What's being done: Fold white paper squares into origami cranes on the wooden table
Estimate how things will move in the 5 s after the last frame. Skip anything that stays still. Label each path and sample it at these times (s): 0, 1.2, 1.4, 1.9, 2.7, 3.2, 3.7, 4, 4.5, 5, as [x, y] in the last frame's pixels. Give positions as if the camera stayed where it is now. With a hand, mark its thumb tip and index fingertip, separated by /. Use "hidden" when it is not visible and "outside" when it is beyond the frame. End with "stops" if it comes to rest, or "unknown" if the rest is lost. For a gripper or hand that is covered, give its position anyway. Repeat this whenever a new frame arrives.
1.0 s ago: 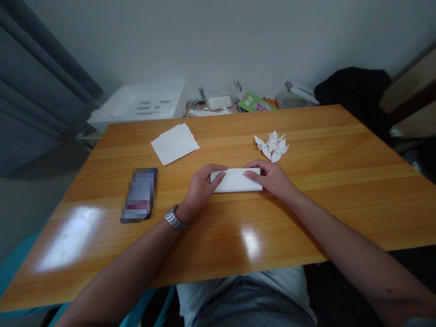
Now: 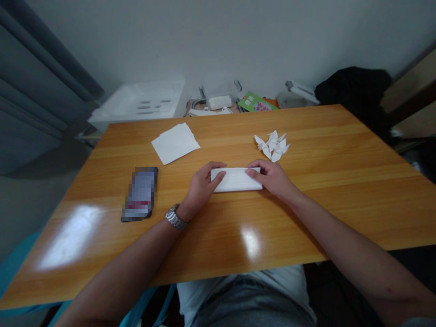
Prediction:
left hand: [223, 172]/[225, 167] [225, 172]/[224, 168] [226, 172]/[225, 168] [225, 172]/[225, 168] [225, 173]/[228, 169] [230, 178]/[234, 174] [228, 174]/[226, 164] [227, 170]/[224, 172] [224, 168]/[222, 165] [225, 169]/[222, 171]

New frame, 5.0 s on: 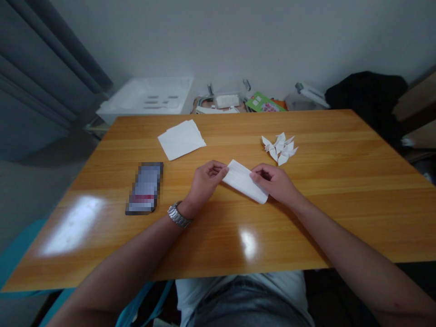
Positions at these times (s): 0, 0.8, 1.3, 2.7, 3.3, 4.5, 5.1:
folded white paper sheet: [245, 182] [254, 198] [254, 193] [250, 190] [253, 189] [254, 183] [258, 175]
left hand: [230, 169]/[227, 170] [238, 177]/[236, 178] [237, 175]/[237, 179] [240, 176]/[239, 180] [244, 180]/[239, 186] [245, 185]/[240, 189] [249, 191]/[245, 197]
right hand: [251, 175]/[251, 178] [246, 177]/[252, 185] [249, 173]/[251, 181] [251, 170]/[255, 180] [253, 168]/[258, 178] [259, 162]/[264, 175] [267, 157]/[267, 170]

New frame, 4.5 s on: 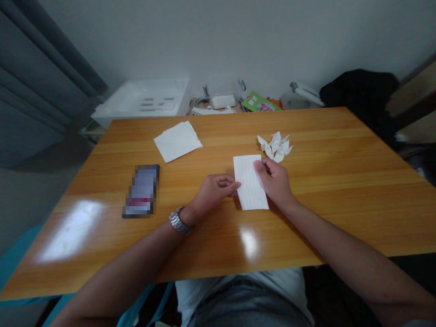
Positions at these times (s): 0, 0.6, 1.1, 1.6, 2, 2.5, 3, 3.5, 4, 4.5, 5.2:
folded white paper sheet: [251, 183] [254, 175] [255, 173] [251, 186] [251, 186] [237, 165] [234, 163] stops
left hand: [242, 185]/[238, 189] [246, 191]/[242, 197] [247, 192]/[243, 196] [240, 193]/[244, 184] [242, 203]/[247, 190] [236, 192]/[237, 174] [236, 190]/[235, 172] [233, 189]/[233, 173] unknown
right hand: [256, 161]/[261, 175] [263, 157]/[263, 169] [265, 154]/[264, 167] [251, 165]/[253, 174] [248, 169]/[252, 175] [242, 179]/[238, 168] [239, 187]/[234, 171] [248, 186]/[242, 171] [260, 171]/[255, 164] [240, 187]/[234, 172] [241, 188]/[236, 172]

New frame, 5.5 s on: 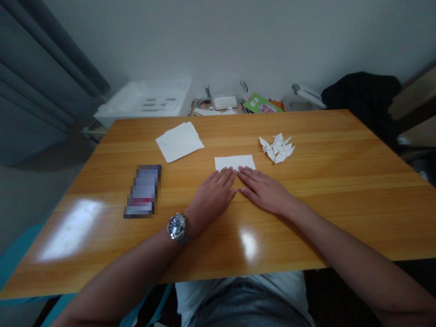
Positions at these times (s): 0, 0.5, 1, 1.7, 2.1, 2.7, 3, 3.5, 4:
folded white paper sheet: [235, 163] [235, 165] [235, 164] [236, 170] [237, 173] [238, 172] [238, 172] [241, 176] [243, 180]
left hand: [237, 190]/[236, 172] [237, 191]/[235, 173] [236, 191]/[236, 174] [237, 192]/[232, 174] [234, 194]/[231, 175] [233, 187]/[232, 176] [239, 198]/[234, 179] [233, 184]/[233, 182] [234, 186]/[234, 165]
right hand: [241, 190]/[237, 173] [249, 189]/[242, 173] [255, 186]/[247, 172] [246, 200]/[235, 185] [251, 191]/[239, 179] [250, 192]/[239, 180] [251, 184]/[244, 184] [250, 179]/[248, 180] [250, 177]/[251, 179]

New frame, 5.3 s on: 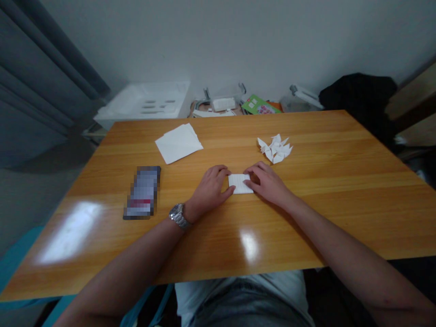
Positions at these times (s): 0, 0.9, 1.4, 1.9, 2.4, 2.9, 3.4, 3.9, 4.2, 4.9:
left hand: [233, 187]/[232, 174] [233, 189]/[229, 180] [230, 181]/[231, 179] [233, 178]/[231, 177] [234, 178]/[231, 176] [233, 179]/[231, 173] [233, 177]/[230, 176] [232, 177]/[232, 176] [233, 179]/[233, 179] [238, 184]/[236, 182]

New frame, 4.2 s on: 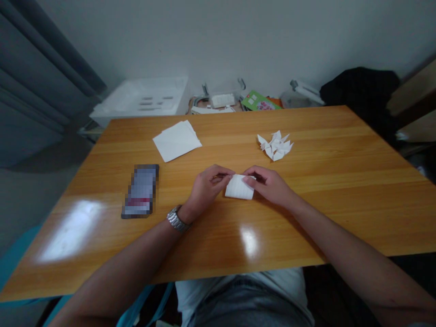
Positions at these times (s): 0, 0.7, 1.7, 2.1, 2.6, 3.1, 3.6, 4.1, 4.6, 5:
right hand: [244, 179]/[243, 180] [247, 173]/[247, 178] [246, 176]/[245, 175] [249, 171]/[248, 174] [249, 171]/[248, 175] [244, 175]/[243, 179] [240, 180]/[240, 186] [242, 179]/[240, 184] [243, 178]/[242, 183] [245, 176]/[243, 180]

